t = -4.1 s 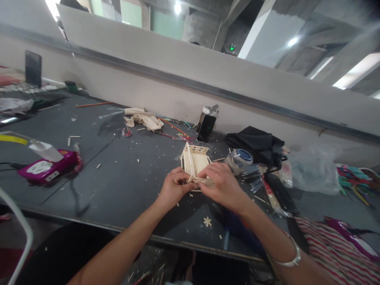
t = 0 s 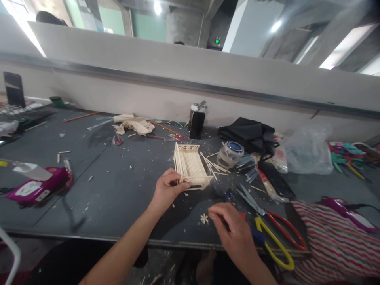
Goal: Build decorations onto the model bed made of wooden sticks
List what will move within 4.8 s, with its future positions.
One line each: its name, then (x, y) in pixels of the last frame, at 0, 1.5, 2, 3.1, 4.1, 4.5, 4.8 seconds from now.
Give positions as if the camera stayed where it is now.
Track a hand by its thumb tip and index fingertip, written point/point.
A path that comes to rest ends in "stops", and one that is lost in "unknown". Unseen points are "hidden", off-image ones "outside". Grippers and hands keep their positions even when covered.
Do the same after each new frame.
left hand: (190, 184)/(188, 184) (191, 183)/(188, 185) (191, 183)/(189, 185) (191, 184)/(188, 185) (184, 190)/(181, 175) (179, 188)/(178, 188) (166, 171)/(166, 178)
right hand: (213, 213)/(209, 215) (217, 184)/(218, 189) (319, 163)/(329, 190) (264, 188)/(269, 212) unknown

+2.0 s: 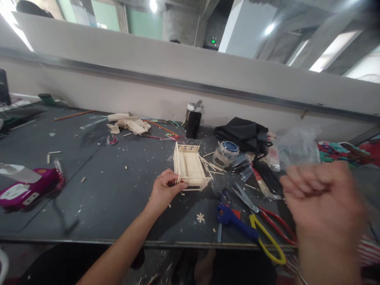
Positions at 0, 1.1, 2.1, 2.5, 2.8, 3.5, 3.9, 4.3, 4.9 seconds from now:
left hand: (188, 183)/(185, 185) (187, 184)/(184, 184) (180, 190)/(177, 175) (176, 188)/(174, 189) (163, 171)/(162, 179) (171, 166)/(169, 175) (170, 166)/(169, 175) (177, 182)/(178, 174) (188, 185)/(186, 179)
right hand: (309, 162)/(318, 188) (258, 187)/(263, 211) unknown

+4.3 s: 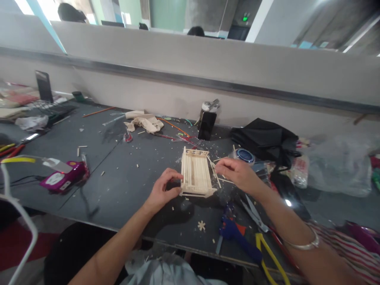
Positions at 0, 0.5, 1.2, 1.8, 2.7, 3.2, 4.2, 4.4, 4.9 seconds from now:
small wooden flower ornament: (201, 226) (201, 226) (201, 226) (201, 226) (201, 226) (201, 226) (204, 211) (206, 208) (204, 204)
left hand: (181, 189)/(183, 180) (191, 193)/(190, 186) (190, 192)/(190, 189) (191, 192)/(190, 189) (191, 192)/(189, 189) (172, 198)/(172, 196) (205, 215)/(203, 209) (206, 213)/(204, 203) (202, 210)/(199, 203)
right hand: (213, 166)/(217, 174) (198, 174)/(198, 177) (194, 190)/(195, 190) (194, 188)/(197, 192) (193, 189)/(196, 192) (247, 194)/(244, 197) (229, 219)/(223, 214) (213, 213)/(208, 206) (209, 206)/(205, 208)

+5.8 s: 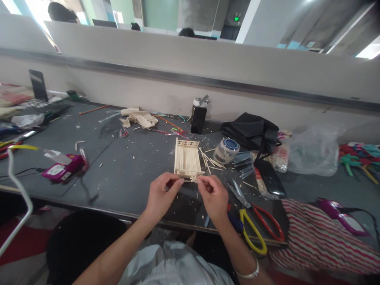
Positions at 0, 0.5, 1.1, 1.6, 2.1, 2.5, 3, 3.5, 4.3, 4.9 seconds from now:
small wooden flower ornament: (195, 179) (193, 176) hidden hidden hidden hidden hidden (197, 177) (200, 184) (177, 188)
left hand: (182, 180)/(181, 182) (188, 175)/(201, 156) (188, 171)/(199, 160) (187, 172)/(198, 161) (188, 171)/(198, 161) (187, 172)/(197, 162) (187, 172)/(197, 162) (187, 172)/(199, 157) (186, 182)/(189, 182) (176, 190)/(177, 189)
right hand: (199, 180)/(196, 180) (198, 178)/(195, 177) (206, 185)/(202, 183) (211, 190)/(208, 188) (211, 191)/(208, 190) (209, 191)/(207, 190) (209, 192)/(206, 190) (198, 182)/(197, 178) (203, 187)/(201, 187) (188, 203)/(188, 204)

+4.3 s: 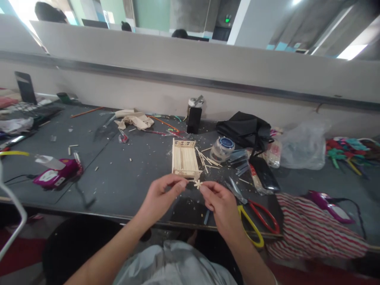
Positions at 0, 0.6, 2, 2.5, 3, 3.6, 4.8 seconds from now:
small wooden flower ornament: (198, 184) (175, 188) (177, 189) (177, 193) (166, 193) (165, 192) (172, 193)
left hand: (184, 182)/(187, 182) (175, 191)/(176, 190) (178, 191)/(178, 188) (173, 197)/(179, 191) (162, 195)/(167, 193) (161, 197)/(169, 193) (170, 194)/(173, 189)
right hand: (201, 186)/(199, 187) (187, 203)/(187, 204) (186, 207)/(185, 210) (220, 168)/(218, 168) (204, 179)/(202, 182) (181, 187)/(179, 187) (177, 193)/(177, 195)

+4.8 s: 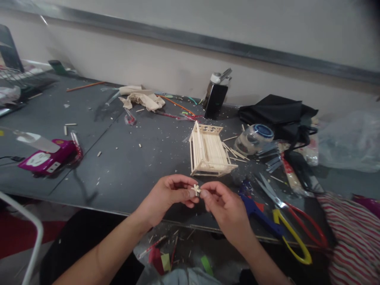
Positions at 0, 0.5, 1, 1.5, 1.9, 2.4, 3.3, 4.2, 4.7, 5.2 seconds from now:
small wooden flower ornament: (196, 190) (195, 192) (196, 192) (199, 197) (198, 193) (199, 197) (188, 186) stops
left hand: (197, 193)/(197, 185) (200, 196)/(198, 191) (198, 195)/(196, 196) (200, 196)/(200, 199) (199, 194)/(199, 192) (200, 200)/(198, 204) (188, 188)/(191, 190) (210, 202)/(207, 217) (222, 226)/(214, 239) (226, 232)/(216, 245)
right hand: (203, 191)/(201, 193) (199, 196)/(195, 198) (200, 197)/(197, 204) (208, 196)/(208, 204) (213, 194)/(212, 198) (203, 201)/(200, 206) (211, 197)/(203, 194) (210, 208)/(209, 215) (223, 231)/(220, 238) (226, 235)/(224, 242)

